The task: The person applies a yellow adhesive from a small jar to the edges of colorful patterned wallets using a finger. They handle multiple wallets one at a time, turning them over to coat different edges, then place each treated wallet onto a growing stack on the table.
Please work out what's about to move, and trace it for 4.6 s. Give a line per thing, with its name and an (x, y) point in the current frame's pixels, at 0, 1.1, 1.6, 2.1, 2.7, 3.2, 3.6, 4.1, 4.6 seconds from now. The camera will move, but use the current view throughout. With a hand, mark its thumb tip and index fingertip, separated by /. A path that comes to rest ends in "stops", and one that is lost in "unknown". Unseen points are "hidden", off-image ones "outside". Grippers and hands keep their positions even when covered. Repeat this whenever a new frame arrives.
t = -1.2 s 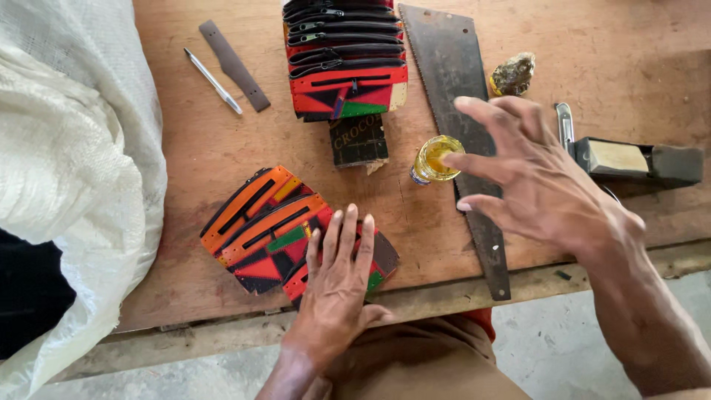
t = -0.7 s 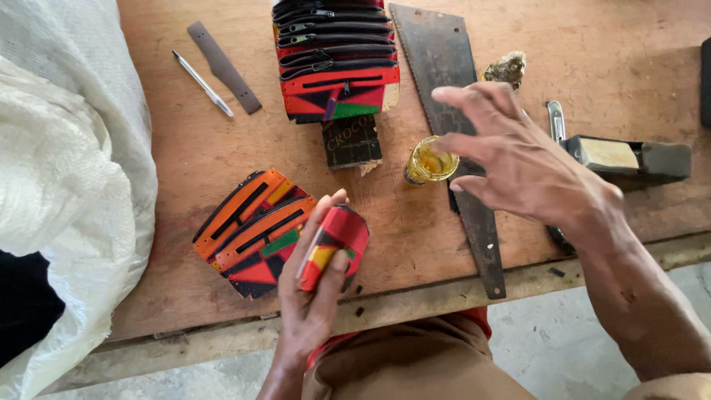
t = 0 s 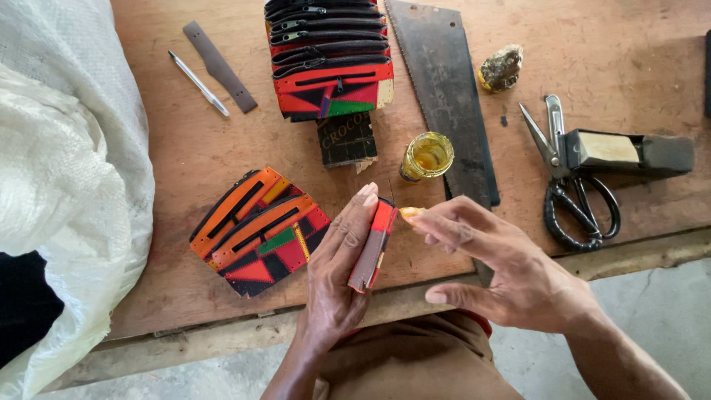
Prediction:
red patterned wallet with grey patch: (371, 244) (361, 234) (368, 236) (360, 228) (375, 226) (371, 218) (371, 215) (372, 214) (359, 225)
left hand: (376, 244)/(371, 195) (351, 239)/(356, 185) (362, 241)/(366, 188) (355, 236)/(361, 182) (359, 244)/(371, 179) (356, 236)/(365, 172) (360, 230)/(363, 170) (366, 232)/(364, 172) (364, 233)/(375, 186)
right hand: (435, 302)/(417, 221) (452, 222)/(443, 180) (454, 189)/(421, 167) (491, 172)/(518, 104) (420, 309)/(391, 222) (421, 259)/(401, 222) (420, 259)/(388, 240) (418, 266)/(381, 249) (426, 238)/(410, 201)

